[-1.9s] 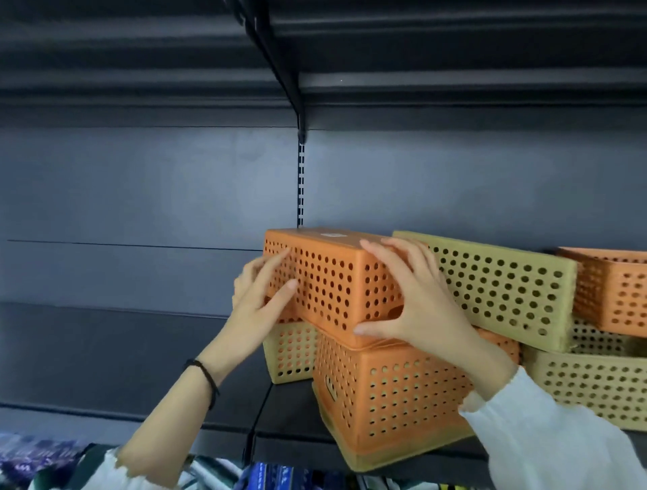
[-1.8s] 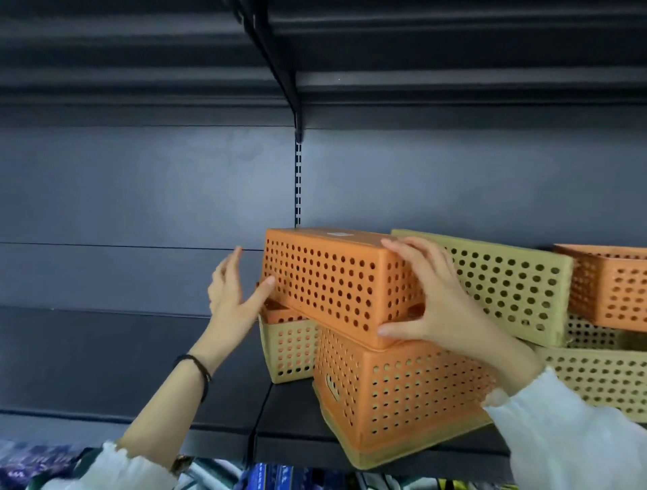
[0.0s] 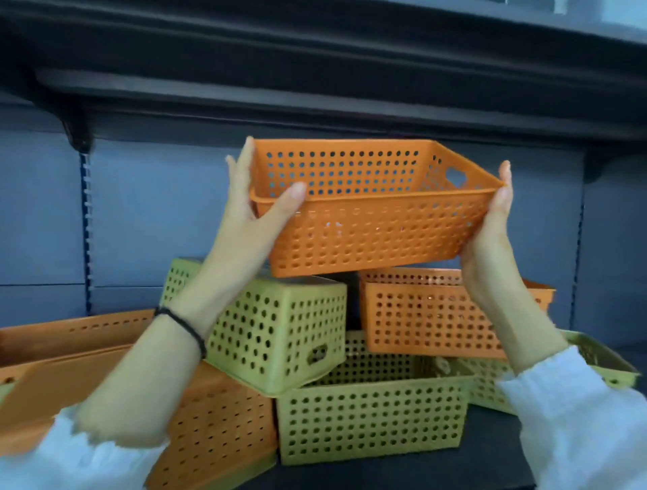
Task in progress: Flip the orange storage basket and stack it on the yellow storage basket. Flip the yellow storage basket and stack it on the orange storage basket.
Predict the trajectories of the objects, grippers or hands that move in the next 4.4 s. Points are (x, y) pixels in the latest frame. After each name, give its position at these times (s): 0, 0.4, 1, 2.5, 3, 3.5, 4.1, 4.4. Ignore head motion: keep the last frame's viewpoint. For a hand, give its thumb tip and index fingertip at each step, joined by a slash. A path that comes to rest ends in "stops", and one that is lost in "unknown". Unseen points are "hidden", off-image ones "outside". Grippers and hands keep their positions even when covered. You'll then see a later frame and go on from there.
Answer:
orange perforated basket: (372, 210) (452, 235) (432, 274) (405, 268) stops
orange perforated basket: (192, 424) (192, 424) (192, 424) (192, 424) (192, 424) (192, 424) (192, 424) (162, 428)
yellow perforated basket: (268, 325) (268, 325) (268, 325) (101, 225) (127, 290) (65, 309) (31, 328) (43, 339)
left hand: (310, 174)/(259, 131) (403, 201)/(363, 183) (388, 262)/(360, 252) outside/(43, 270) outside/(18, 273) outside outside outside

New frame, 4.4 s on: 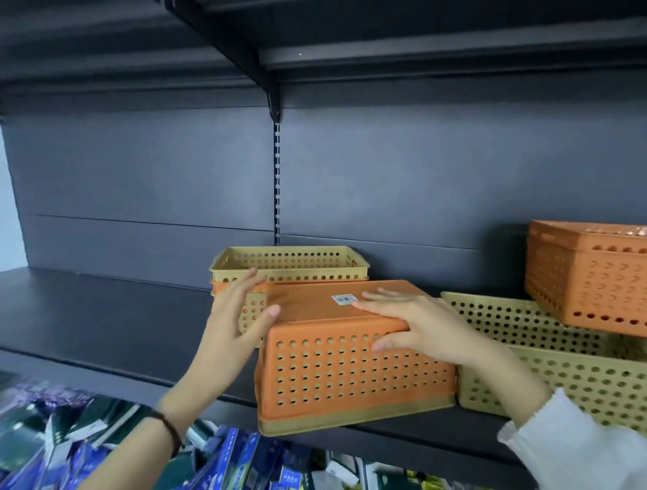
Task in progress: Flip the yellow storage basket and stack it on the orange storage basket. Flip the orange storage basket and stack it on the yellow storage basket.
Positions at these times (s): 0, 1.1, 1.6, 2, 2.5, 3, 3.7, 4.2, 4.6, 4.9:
orange perforated basket: (596, 238) (596, 238) (596, 238) (596, 238) (596, 238) (596, 238) outside (517, 199) (347, 217) (299, 205)
orange perforated basket: (594, 286) (594, 286) (594, 286) (594, 286) (594, 286) (594, 286) (618, 297) (496, 252) (342, 266) (298, 252)
orange perforated basket: (354, 349) (340, 211) (410, 198) (471, 169) (543, 167) outside outside (548, 173) (362, 191) (304, 185)
left hand: (280, 307)/(266, 271) (243, 202)/(248, 203) (297, 167)/(299, 185) (403, 182)/(361, 129) (474, 145)/(402, 119) (595, 138)/(534, 132) (595, 203)/(566, 201) (446, 151)/(434, 149) (259, 166)/(258, 165) (210, 159)/(211, 165)
right hand: (369, 347)/(349, 298) (477, 224)/(463, 196) (523, 199)/(530, 170) (597, 162)/(563, 180) outside/(645, 139) outside outside outside (467, 193)/(463, 178) (399, 181)/(401, 169)

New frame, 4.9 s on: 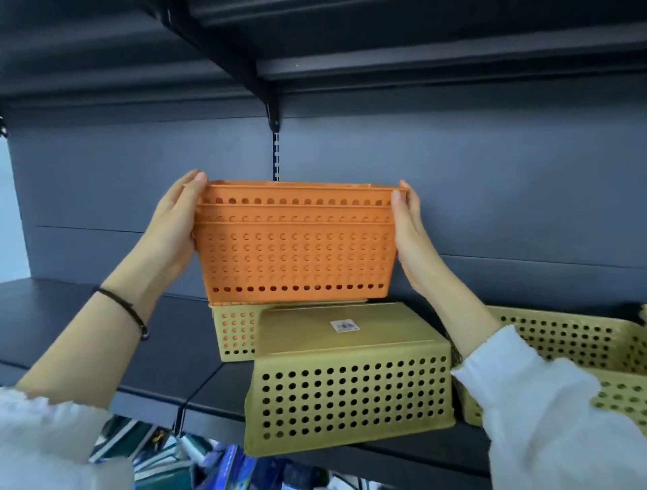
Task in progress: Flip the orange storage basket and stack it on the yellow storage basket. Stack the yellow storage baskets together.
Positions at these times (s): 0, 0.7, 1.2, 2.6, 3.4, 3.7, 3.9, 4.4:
orange perforated basket: (296, 214) (305, 218) (371, 253) outside stops
orange perforated basket: (295, 262) (300, 264) (374, 315) outside stops
orange perforated basket: (299, 194) (304, 197) (367, 228) outside stops
yellow perforated basket: (566, 359) (566, 359) (566, 359) (626, 369) outside outside outside outside
left hand: (204, 170)/(207, 175) (211, 171)/(216, 184) (236, 191)/(244, 210) (555, 369)/(512, 314) outside outside/(645, 289) (634, 322)/(605, 286) (560, 328)/(524, 302)
right hand: (396, 189)/(398, 177) (342, 377)/(339, 336) (468, 330)/(487, 312) outside outside outside outside outside

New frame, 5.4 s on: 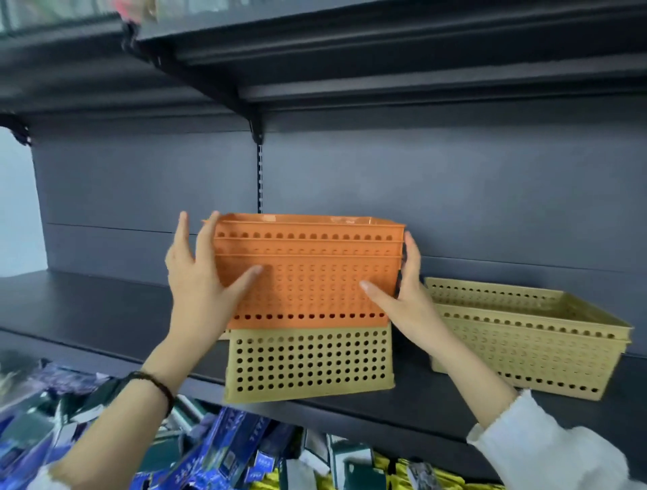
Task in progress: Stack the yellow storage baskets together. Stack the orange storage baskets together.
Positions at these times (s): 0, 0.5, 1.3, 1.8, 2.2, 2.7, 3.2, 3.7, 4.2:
orange perforated basket: (308, 248) (358, 233) outside outside outside (629, 339) stops
orange perforated basket: (308, 291) (355, 280) outside outside (620, 384) (615, 381) stops
orange perforated basket: (308, 227) (360, 208) outside outside outside (624, 309) stops
yellow perforated basket: (309, 364) (309, 364) (309, 364) (309, 364) (309, 364) (309, 364) (307, 345) (299, 299) (335, 279)
left hand: (260, 267)/(218, 214) (307, 260)/(256, 192) outside outside (592, 361)/(564, 316) (468, 372)/(459, 362) (259, 349)/(252, 304) (199, 268)/(195, 241) (223, 259)/(246, 238)
right hand: (360, 286)/(405, 233) (416, 272)/(475, 223) outside outside outside (591, 393)/(565, 364) (358, 364)/(357, 311) (384, 273)/(394, 249) (458, 246)/(425, 241)

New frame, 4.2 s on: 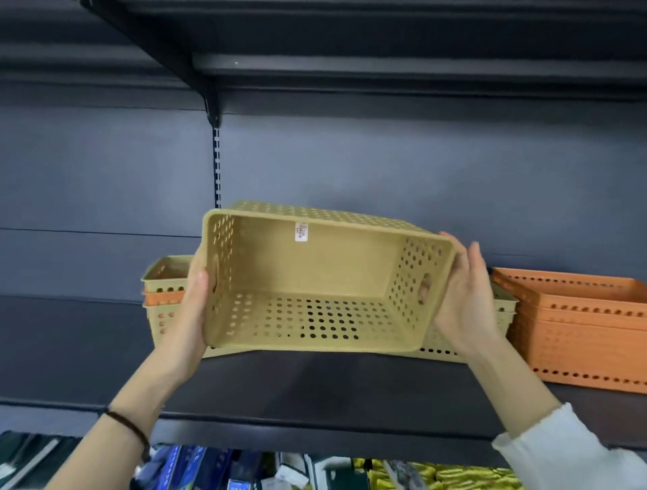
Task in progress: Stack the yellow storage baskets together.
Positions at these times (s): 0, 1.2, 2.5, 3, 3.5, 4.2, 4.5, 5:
yellow perforated basket: (168, 273) (168, 273) (168, 273) (240, 284) (252, 276) (375, 233) (413, 244) (387, 267)
yellow perforated basket: (326, 281) (434, 264) (395, 281) stops
left hand: (209, 269)/(227, 239) (375, 237)/(375, 233) (209, 288)/(195, 284) (148, 287)/(149, 271) (146, 266)/(145, 241) (294, 224)/(274, 199) (353, 229)/(330, 211) (337, 263)/(318, 251)
right hand: (468, 241)/(429, 237) (509, 218)/(499, 222) (288, 278)/(282, 257) (250, 284)/(274, 249) (251, 268)/(286, 239) (404, 225)/(434, 198) (466, 237)/(489, 209) (454, 270)/(463, 260)

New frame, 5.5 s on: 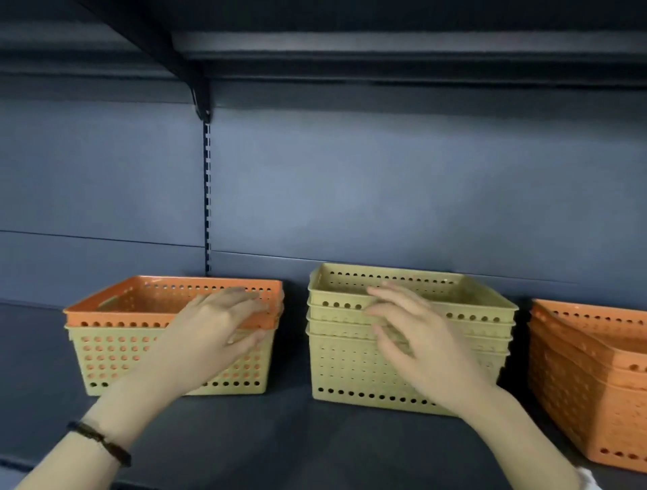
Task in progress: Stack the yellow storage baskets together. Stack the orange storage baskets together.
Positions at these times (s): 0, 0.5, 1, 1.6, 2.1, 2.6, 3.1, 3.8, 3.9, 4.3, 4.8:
orange perforated basket: (167, 301) (199, 305) (194, 291) (291, 228) (578, 231) outside (633, 326) (643, 318) stops
yellow perforated basket: (126, 359) (126, 359) (126, 359) (126, 359) (126, 359) (126, 359) (126, 359) (126, 359) (126, 359) (126, 359) (162, 345)
left hand: (263, 334)/(264, 313) (134, 318)/(105, 281) (103, 290)/(81, 249) (156, 221)/(148, 178) (501, 261)/(449, 208) outside/(620, 255) outside/(580, 297) (389, 418)/(403, 388) (310, 411)/(326, 372) (161, 384)/(181, 341) (120, 337)/(97, 299)
right hand: (374, 328)/(358, 314) (230, 331)/(273, 289) (220, 310)/(242, 283) (338, 264)/(375, 220) outside outside outside (553, 405)/(529, 369) (471, 409)/(455, 368) (271, 385)/(271, 344) (222, 357)/(246, 316)

